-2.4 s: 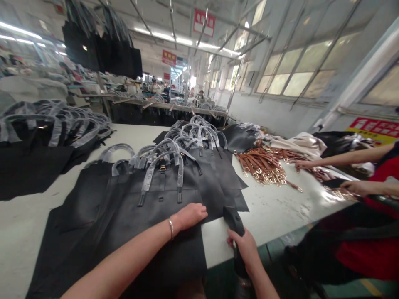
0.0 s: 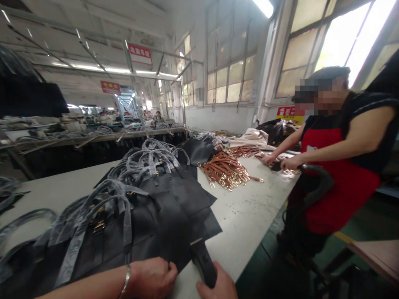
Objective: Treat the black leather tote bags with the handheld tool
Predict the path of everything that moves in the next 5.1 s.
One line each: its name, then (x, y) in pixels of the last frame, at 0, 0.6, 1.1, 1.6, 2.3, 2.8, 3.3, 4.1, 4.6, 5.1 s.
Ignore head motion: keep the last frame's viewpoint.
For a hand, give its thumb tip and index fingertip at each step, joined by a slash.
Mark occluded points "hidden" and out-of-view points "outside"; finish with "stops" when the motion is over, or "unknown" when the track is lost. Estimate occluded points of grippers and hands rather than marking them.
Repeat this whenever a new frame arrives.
black handheld trimmer with hose: hidden (205, 263) (213, 285) (214, 286) (215, 276) (207, 294) outside outside (178, 289) outside
black leather tote bag with gold clasp: (103, 270) outside outside outside outside outside outside outside outside outside
left hand: (164, 285)/(173, 275) (163, 277)/(164, 267) (182, 258)/(184, 250) (198, 267)/(197, 255) (198, 269)/(198, 259) (158, 262)/(163, 252) (138, 296)/(139, 293) outside unknown

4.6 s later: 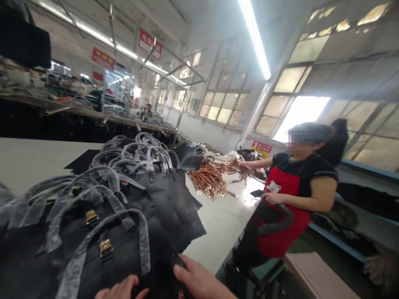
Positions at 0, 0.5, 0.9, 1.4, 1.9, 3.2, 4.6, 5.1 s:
black handheld trimmer with hose: (180, 274) outside outside outside outside outside outside outside
black leather tote bag with gold clasp: outside (131, 290) outside outside outside outside outside hidden

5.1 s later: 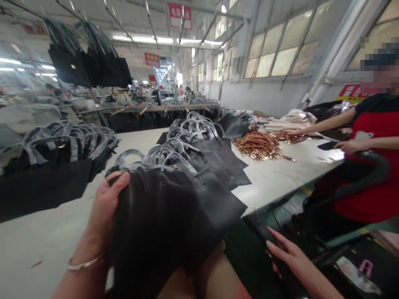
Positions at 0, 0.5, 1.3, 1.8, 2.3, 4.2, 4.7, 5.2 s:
black handheld trimmer with hose: (267, 241) (259, 227) (225, 219) (217, 211) (206, 220) hidden hidden (210, 204)
black leather tote bag with gold clasp: (159, 228) (169, 202) (201, 238) (197, 238) (198, 246) hidden hidden (196, 231)
left hand: (121, 170)/(122, 172) (205, 195)/(200, 193) (193, 218)/(191, 204) (193, 218)/(192, 205) (186, 237)/(190, 231) unknown
right hand: (266, 239)/(266, 227) (264, 237)/(258, 221) (218, 214)/(217, 209) (212, 206)/(213, 199) (199, 218)/(199, 213) unknown

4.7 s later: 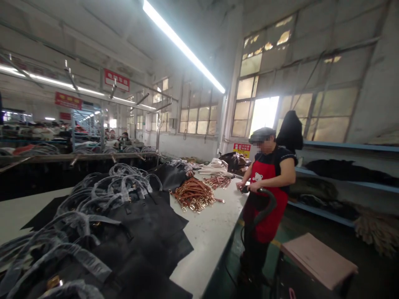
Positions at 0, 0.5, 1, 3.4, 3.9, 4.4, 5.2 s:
black leather tote bag with gold clasp: (128, 284) (128, 284) (128, 284) (128, 284) (128, 284) outside outside

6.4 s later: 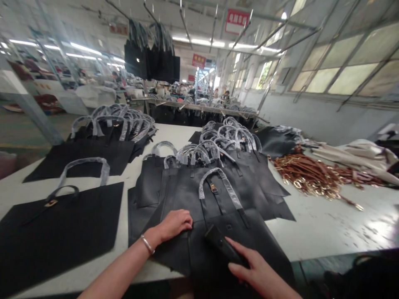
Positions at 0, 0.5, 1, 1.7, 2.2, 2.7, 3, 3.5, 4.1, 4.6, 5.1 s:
black handheld trimmer with hose: (224, 248) (226, 246) (224, 246) (229, 218) (257, 245) (274, 230) (262, 229) (265, 211) (275, 221) (265, 233) (289, 234)
black leather tote bag with gold clasp: (237, 249) (244, 255) (253, 263) (254, 268) (262, 250) (257, 237) (251, 229) (244, 224) (250, 217) (253, 215) (257, 235)
left hand: (192, 225)/(190, 229) (192, 231)/(187, 218) (194, 231)/(191, 225) (192, 227)/(192, 224) (230, 255)/(240, 251) (232, 251)/(235, 250) (237, 247)/(242, 240) (236, 246)/(241, 239) (237, 247)/(245, 234) (237, 248)/(245, 235) (212, 194)/(219, 194)
right hand: (232, 265)/(225, 238) (232, 264)/(226, 238) (228, 263)/(223, 236) (228, 226)/(227, 209) (256, 248)/(248, 233) (270, 226)/(264, 216) (256, 224)/(250, 218) (261, 205)/(258, 200) (264, 207)/(260, 207) (262, 230)/(256, 222) (291, 236)/(285, 225)

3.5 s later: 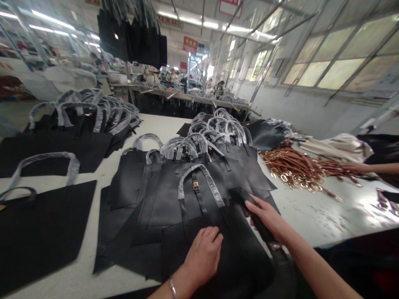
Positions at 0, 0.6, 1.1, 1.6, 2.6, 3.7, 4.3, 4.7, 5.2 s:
black handheld trimmer with hose: (251, 209) (260, 219) (249, 233) (272, 233) (243, 259) (238, 260) (234, 247) (234, 256) (232, 246)
black leather tote bag with gold clasp: (212, 253) (213, 254) (212, 251) (215, 257) (219, 267) (215, 270) (212, 269) stops
left hand: (218, 246)/(225, 238) (220, 248)/(229, 233) (220, 248)/(229, 234) (197, 191)/(204, 191) (201, 235)/(204, 241) (217, 252)/(215, 244) (217, 256)/(219, 247) (217, 254)/(217, 249) (219, 253)/(217, 249)
right hand: (246, 203)/(244, 197) (250, 205)/(246, 204) (246, 230)/(241, 220) (275, 236)/(270, 222) (253, 281)/(243, 249) (245, 274)/(237, 247) (241, 263)/(235, 238) (243, 267)/(235, 242) (241, 259)/(236, 236)

